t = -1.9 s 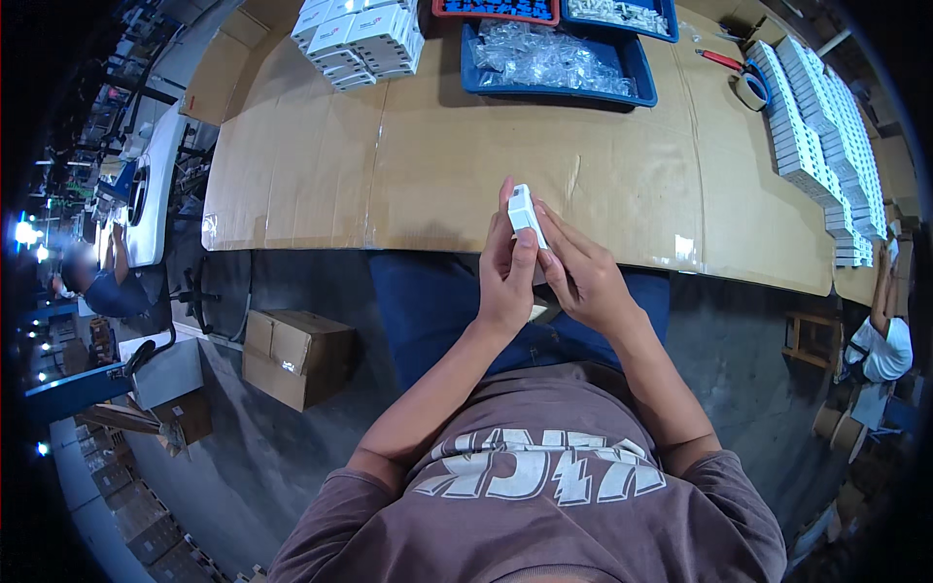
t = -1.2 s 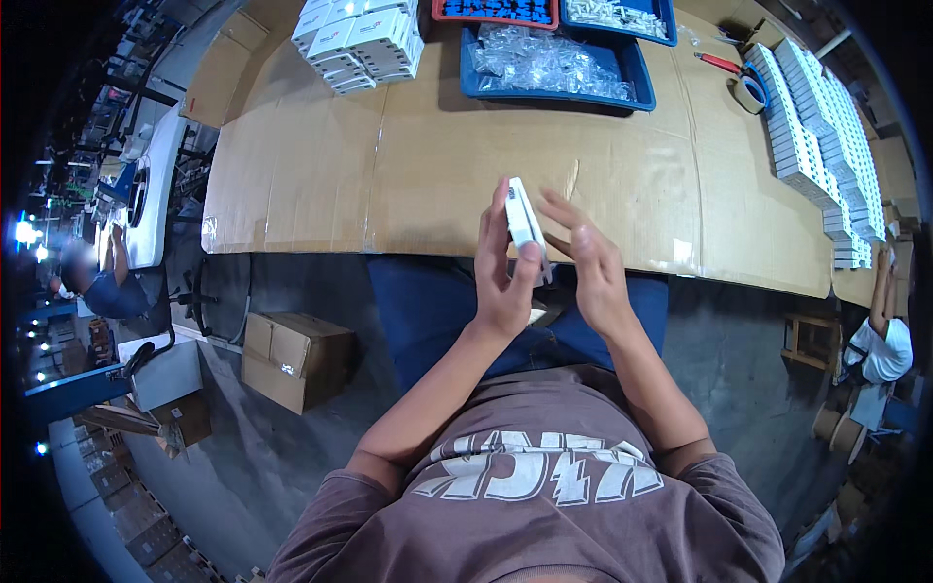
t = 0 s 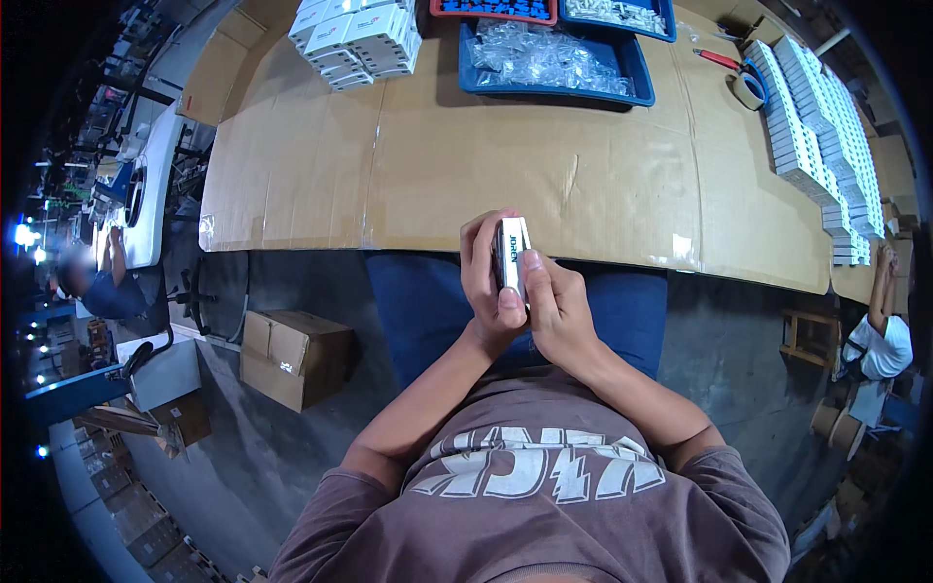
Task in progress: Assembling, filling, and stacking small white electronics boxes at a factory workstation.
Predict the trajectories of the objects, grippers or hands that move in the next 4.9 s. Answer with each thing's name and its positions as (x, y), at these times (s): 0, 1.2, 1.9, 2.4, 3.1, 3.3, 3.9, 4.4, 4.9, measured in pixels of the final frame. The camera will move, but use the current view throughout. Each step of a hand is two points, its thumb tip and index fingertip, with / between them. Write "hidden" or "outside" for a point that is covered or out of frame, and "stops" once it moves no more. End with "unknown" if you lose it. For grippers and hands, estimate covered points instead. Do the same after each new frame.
white plastic box base: (507, 258) (527, 261) (531, 263) (518, 231) (514, 244) (516, 243) (501, 230) (523, 257) (525, 264)
white square box lid: (523, 245) (546, 266) (542, 254) (532, 235) (526, 232) (530, 234) (516, 230) (539, 259) (538, 254)
left hand: (516, 288)/(502, 213) (497, 217)/(555, 218) (504, 223)/(549, 224) (521, 248)/(507, 196) (529, 280)/(508, 202) (522, 269)/(511, 209) (519, 268)/(497, 195) (498, 217)/(551, 213) (500, 224)/(544, 224)
right hand: (531, 256)/(518, 282) (529, 299)/(529, 221) (544, 291)/(535, 223) (565, 223)/(539, 216) (519, 252)/(517, 227) (535, 252)/(509, 266) (533, 241)/(518, 221) (526, 295)/(525, 219) (529, 293)/(532, 224)

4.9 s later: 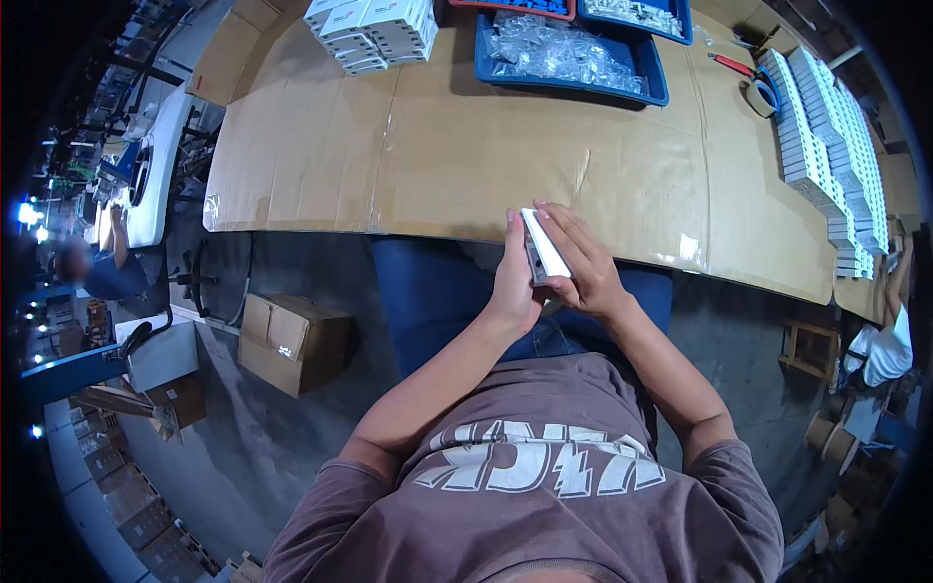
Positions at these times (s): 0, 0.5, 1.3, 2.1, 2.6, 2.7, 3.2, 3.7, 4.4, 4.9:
white plastic box base: (535, 254) (539, 240) (544, 238) (521, 231) (519, 250) (520, 250) (511, 230) (524, 218) (517, 216) (522, 236)
white square box lid: (548, 245) (555, 234) (555, 229) (535, 218) (536, 241) (536, 241) (527, 234) (540, 225) (534, 227) (534, 217)
left hand: (511, 213)/(555, 215) (507, 206)/(551, 209) (523, 209)/(536, 202) (544, 273)/(510, 188) (535, 287)/(509, 205) (535, 290)/(510, 206) (509, 265)/(506, 189) (488, 219)/(532, 207) (518, 235)/(521, 193) (543, 272)/(511, 189)
right hand: (538, 283)/(544, 214) (555, 257)/(548, 201) (595, 205)/(573, 198) (530, 239)/(522, 212) (541, 260)/(523, 234) (541, 261)/(523, 234) (545, 239)/(531, 216) (532, 274)/(547, 209) (549, 260)/(542, 208) (531, 236)/(520, 211)

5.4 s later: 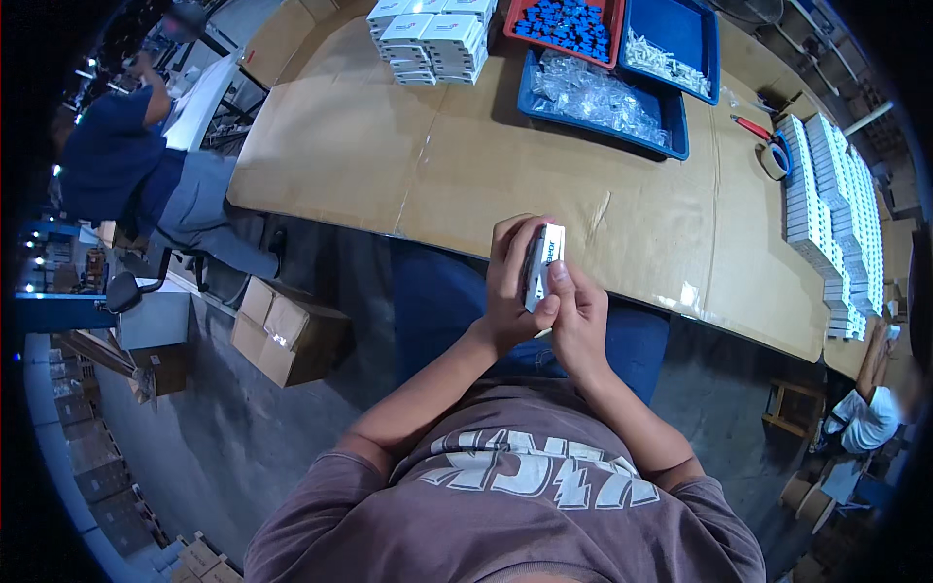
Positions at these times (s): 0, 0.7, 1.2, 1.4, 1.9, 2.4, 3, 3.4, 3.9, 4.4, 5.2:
white plastic box base: (541, 262) (559, 268) (568, 268) (573, 269) (567, 270) (572, 255) (543, 214) (556, 206) stops
white square box lid: (557, 248) (582, 271) (603, 278) (599, 284) (595, 273) (647, 240) (623, 221) stops
small clear plastic bag: hidden hidden hidden hidden hidden hidden hidden hidden hidden (636, 92) (572, 224)
left hand: (563, 302)/(538, 217) (579, 312)/(552, 221) (546, 232)/(588, 234) (557, 238)/(597, 240) (543, 240)/(586, 243) (546, 229)/(575, 228) (536, 242)/(517, 186) (547, 235)/(542, 177) (547, 223)/(529, 176) (549, 219)/(530, 176) (562, 209)/(566, 217)
right hand: (550, 267)/(537, 248) (590, 264)/(553, 279) (556, 313)/(590, 230) (558, 315)/(585, 234) (575, 299)/(584, 232) (655, 235)/(642, 217) (627, 225)/(628, 194) (620, 255)/(621, 210) (645, 110)/(643, 103) (647, 103)/(644, 96) (628, 226)/(636, 216)

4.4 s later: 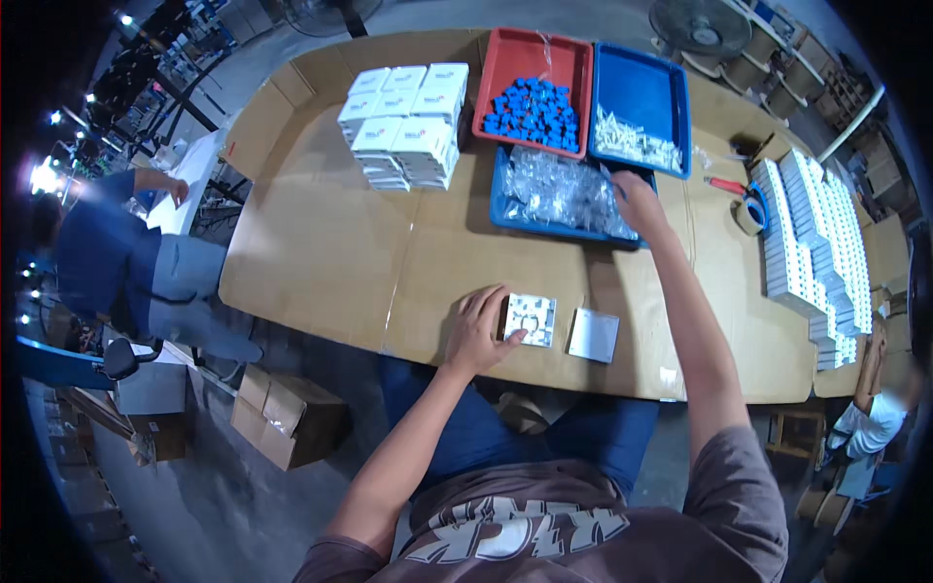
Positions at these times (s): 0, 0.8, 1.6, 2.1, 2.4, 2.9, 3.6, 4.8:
small clear plastic bag: (608, 178) (546, 341) (569, 347) (561, 337) (547, 347) (551, 344) (554, 341) (551, 360)
left hand: (527, 330)/(507, 289) (536, 330)/(541, 334) (547, 354)/(560, 356) (543, 355)/(543, 353) (544, 358)/(541, 353) (542, 360)/(546, 354) (545, 363)/(541, 360) (545, 377)/(544, 339)
right hand: (619, 189)/(616, 181) (600, 338)/(608, 326) (601, 332)/(588, 331) (596, 335)/(600, 325) (553, 359)/(553, 349) (559, 353)/(554, 348) (558, 351)/(561, 343) (554, 358)/(552, 357)

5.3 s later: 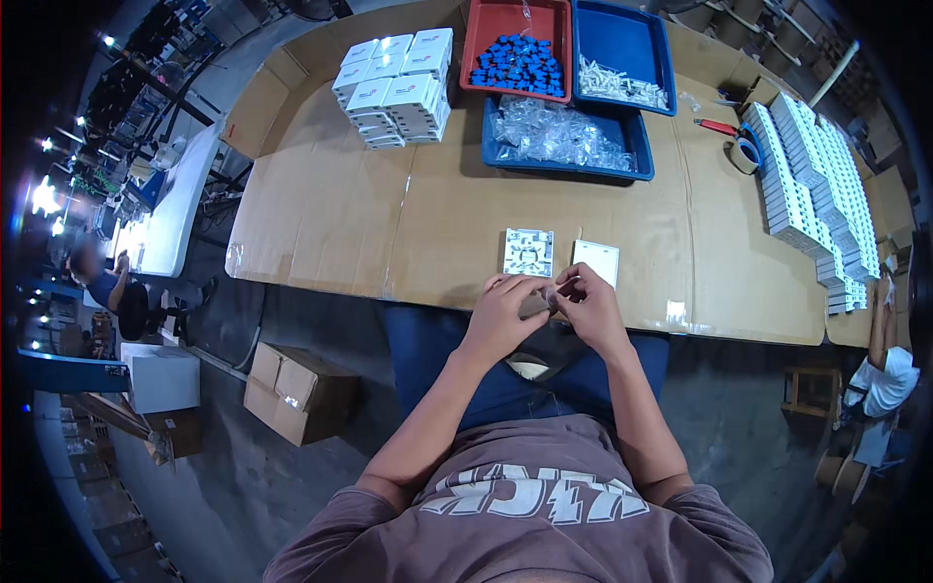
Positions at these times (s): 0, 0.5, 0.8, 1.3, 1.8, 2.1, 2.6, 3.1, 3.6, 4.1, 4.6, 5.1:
small clear plastic bag: (550, 294) (552, 299) (546, 308) (531, 312) (536, 309) (536, 307) (533, 308) (539, 301) (534, 312) (533, 315) (531, 304) (523, 300)
small white wall plug: hidden hidden hidden hidden hidden hidden (637, 88) (567, 279) (545, 296) hidden hidden hidden
left hand: (546, 317)/(546, 285) (552, 310)/(552, 298) (547, 311)/(557, 314) (531, 290)/(550, 317) (533, 282)/(554, 316) (531, 282)/(552, 317) (529, 279)/(553, 313) (535, 276)/(559, 306) (537, 284)/(558, 306) (536, 287)/(554, 304) (529, 280)/(553, 303) (514, 274)/(540, 304)
right hand: (553, 292)/(558, 285) (558, 293)/(551, 299) (551, 302)/(545, 320) (625, 165)/(623, 162) (635, 93)/(637, 93) (631, 93)/(634, 92) (642, 94)/(646, 95) (570, 284)/(564, 274) (556, 301)/(556, 296) (544, 294)/(536, 299) (565, 260)/(558, 267) (646, 99)/(642, 94)

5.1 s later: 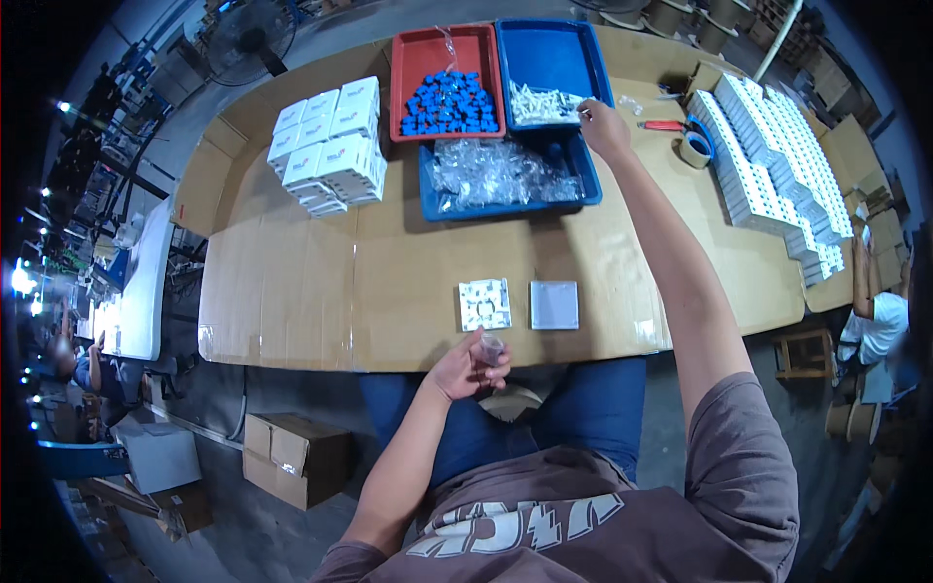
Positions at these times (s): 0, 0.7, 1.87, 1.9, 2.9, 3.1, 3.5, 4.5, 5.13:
small clear plastic bag: (488, 350) (495, 362) (506, 347) (505, 348) (500, 357) (503, 352) (496, 350) (493, 369) (496, 366)
left hand: (475, 325)/(507, 351) (485, 337)/(511, 367) (493, 325)/(521, 341) (492, 326)/(520, 342) (492, 327)/(518, 337) (493, 329)/(518, 337) (482, 323)/(518, 347) (486, 346)/(516, 373) (485, 343)/(516, 366)
right hand: (586, 114)/(581, 110) (579, 98)/(576, 95) (516, 333)/(517, 327) (515, 335)/(516, 329) (498, 341)/(492, 345) (496, 339)/(496, 349) (544, 229)/(541, 231) (577, 100)/(575, 103) (578, 93)/(574, 88)

